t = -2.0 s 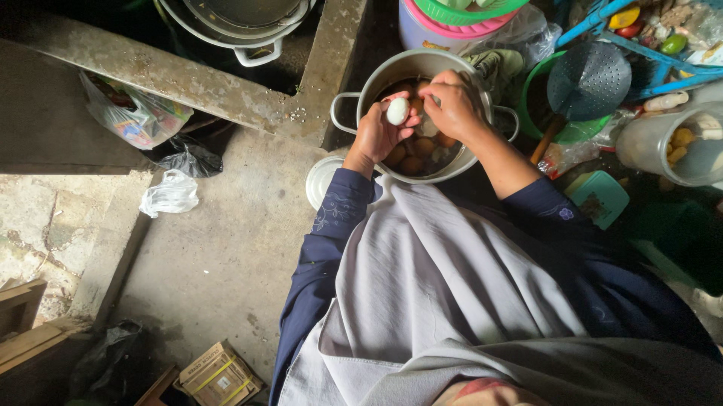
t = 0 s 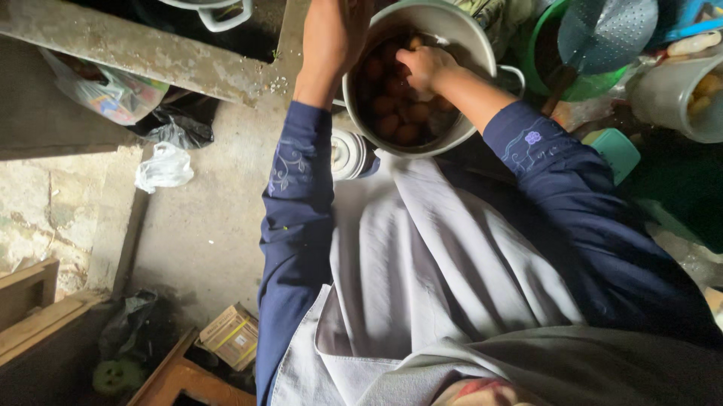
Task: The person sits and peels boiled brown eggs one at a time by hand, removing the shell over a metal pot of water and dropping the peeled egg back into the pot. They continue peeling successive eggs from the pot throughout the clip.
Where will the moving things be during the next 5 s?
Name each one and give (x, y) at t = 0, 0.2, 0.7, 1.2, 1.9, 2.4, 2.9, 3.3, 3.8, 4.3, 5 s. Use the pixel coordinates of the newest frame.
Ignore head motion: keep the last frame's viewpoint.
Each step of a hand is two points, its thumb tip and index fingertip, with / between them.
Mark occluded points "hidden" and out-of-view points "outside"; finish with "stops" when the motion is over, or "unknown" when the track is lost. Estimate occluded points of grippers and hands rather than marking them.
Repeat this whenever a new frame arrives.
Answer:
boiled egg: hidden hidden hidden (426, 66) (411, 66) (409, 58) (411, 64) (412, 64) (415, 72) (420, 70) (416, 64)
left hand: outside (351, 37)/(344, 23) (327, 74)/(323, 63) (351, 79)/(348, 66) (407, 67)/(408, 46) (399, 53)/(404, 34) (399, 47)/(415, 46) (400, 50)/(417, 38) (408, 59)/(425, 54) (412, 70)/(422, 49) (406, 66)/(413, 38)
right hand: (409, 79)/(399, 59) (418, 92)/(406, 72) (404, 128)/(403, 123) (422, 69)/(421, 52) (422, 80)/(416, 48) (434, 60)/(430, 53) (423, 61)/(416, 46) (441, 52)/(431, 34) (423, 56)/(421, 50) (449, 23)/(444, 27) (437, 40)/(433, 45)

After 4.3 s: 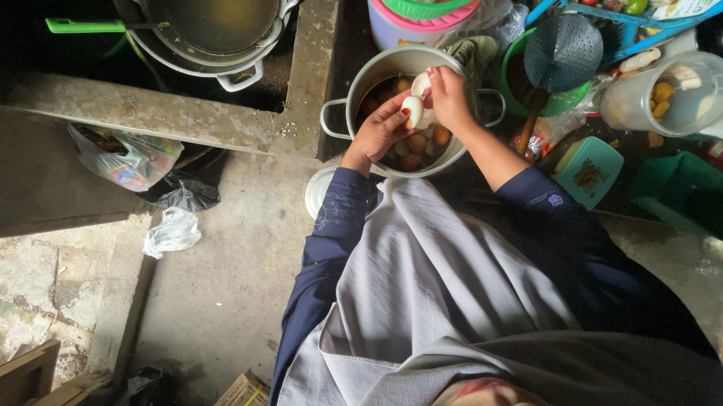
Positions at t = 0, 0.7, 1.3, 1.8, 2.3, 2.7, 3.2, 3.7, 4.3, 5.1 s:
boiled egg: (411, 111) (407, 105) (397, 100) (396, 96) (398, 100) stops
left hand: (404, 111)/(410, 94) (399, 108)/(402, 85) (395, 101)/(393, 82) (393, 101)/(388, 81) (405, 108)/(394, 94) (411, 109)/(397, 89) (409, 114)/(400, 91) (411, 115)/(405, 94) (403, 110)/(401, 89) (410, 110)/(402, 79)
right hand: (431, 70)/(427, 73) (423, 84)/(420, 89) (409, 97)/(409, 89) (422, 84)/(416, 79) (409, 96)/(406, 85) (422, 92)/(419, 86) (415, 99)/(410, 85) (412, 96)/(407, 88) (433, 88)/(427, 77) (422, 92)/(423, 85)

